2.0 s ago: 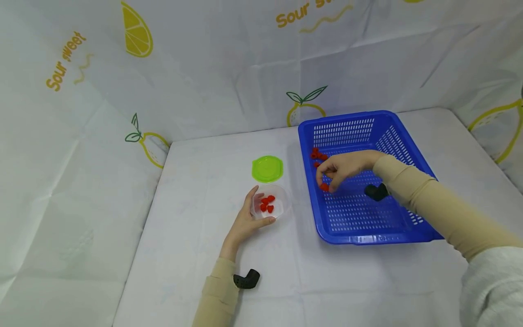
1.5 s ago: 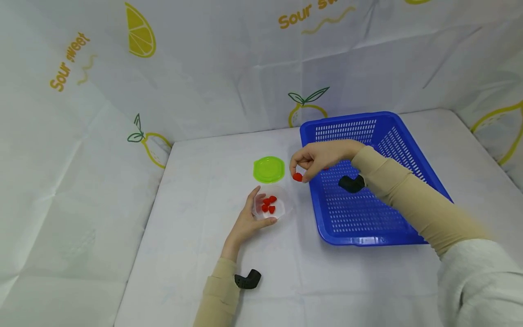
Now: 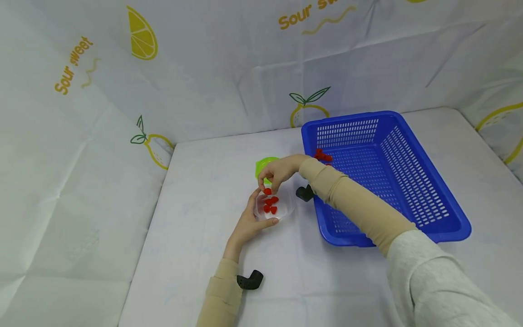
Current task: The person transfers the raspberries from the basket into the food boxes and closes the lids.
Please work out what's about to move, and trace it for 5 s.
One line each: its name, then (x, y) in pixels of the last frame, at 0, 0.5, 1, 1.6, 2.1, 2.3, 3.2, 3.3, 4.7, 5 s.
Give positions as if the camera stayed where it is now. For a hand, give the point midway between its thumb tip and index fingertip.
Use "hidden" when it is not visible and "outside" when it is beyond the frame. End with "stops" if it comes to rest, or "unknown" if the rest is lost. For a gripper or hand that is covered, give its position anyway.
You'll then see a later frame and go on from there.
red raspberry: (267, 191) (270, 194) (280, 201) stops
right hand: (274, 193) (278, 196) (279, 197) (275, 191) (279, 166) (288, 157) (326, 153) (329, 156) (336, 168) (336, 162)

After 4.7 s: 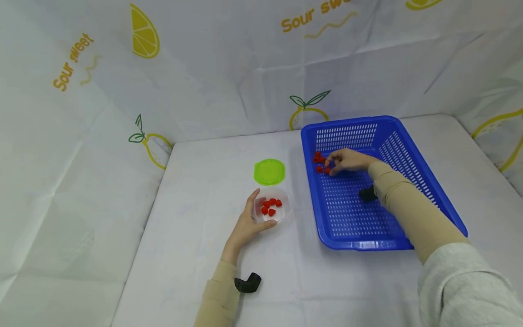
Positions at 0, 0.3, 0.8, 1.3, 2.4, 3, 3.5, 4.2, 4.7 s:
red raspberry: (327, 170) (328, 164) (324, 161) (303, 164) (264, 182) (264, 189) (269, 195) (276, 199) (276, 199)
right hand: (335, 171) (335, 165) (331, 161) (309, 165) (270, 183) (269, 191) (275, 196) stops

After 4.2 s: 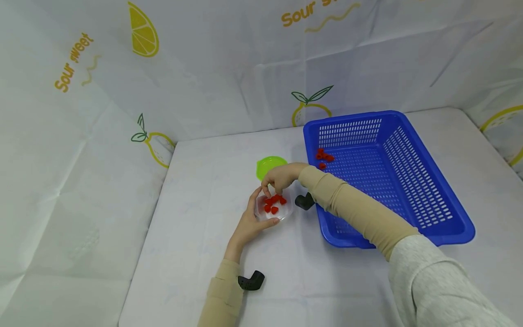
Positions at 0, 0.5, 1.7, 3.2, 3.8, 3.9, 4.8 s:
right hand: (280, 197) (279, 195) (308, 149) (330, 165) stops

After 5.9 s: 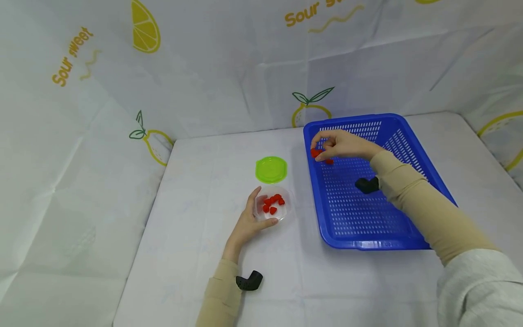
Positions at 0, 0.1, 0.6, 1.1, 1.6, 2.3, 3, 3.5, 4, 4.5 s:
red raspberry: (315, 153) (310, 154) (285, 165) (267, 177) (266, 186) (268, 195) (278, 206) stops
right hand: (320, 154) (315, 156) (291, 166) (273, 178) (271, 189) (275, 196) (275, 198) (270, 187) (297, 159) (327, 150)

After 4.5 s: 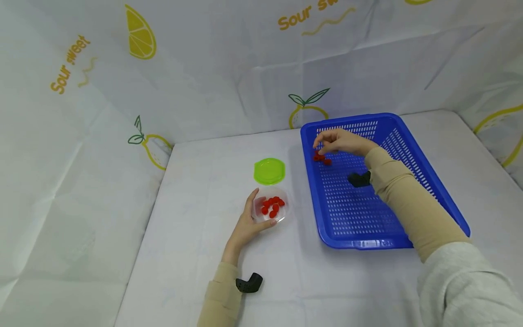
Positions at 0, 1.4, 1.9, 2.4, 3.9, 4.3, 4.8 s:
red raspberry: (328, 163) (326, 166) (325, 167) (324, 166) (300, 164) (278, 175) (266, 187)
right hand: (323, 150) (333, 165) (332, 167) (331, 168) (304, 167) (283, 179) (270, 191)

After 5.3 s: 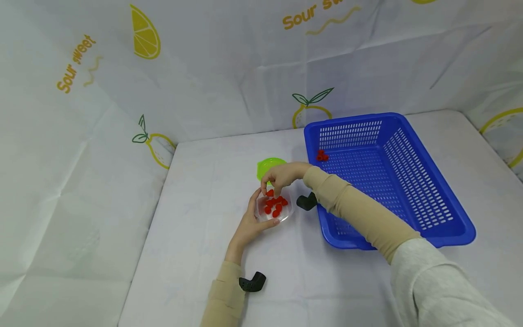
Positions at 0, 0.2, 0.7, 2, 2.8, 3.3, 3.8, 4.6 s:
red raspberry: (270, 193) (270, 195) (273, 205) stops
right hand: (275, 196) (276, 198) (276, 199) (308, 148) (330, 152) (332, 156) stops

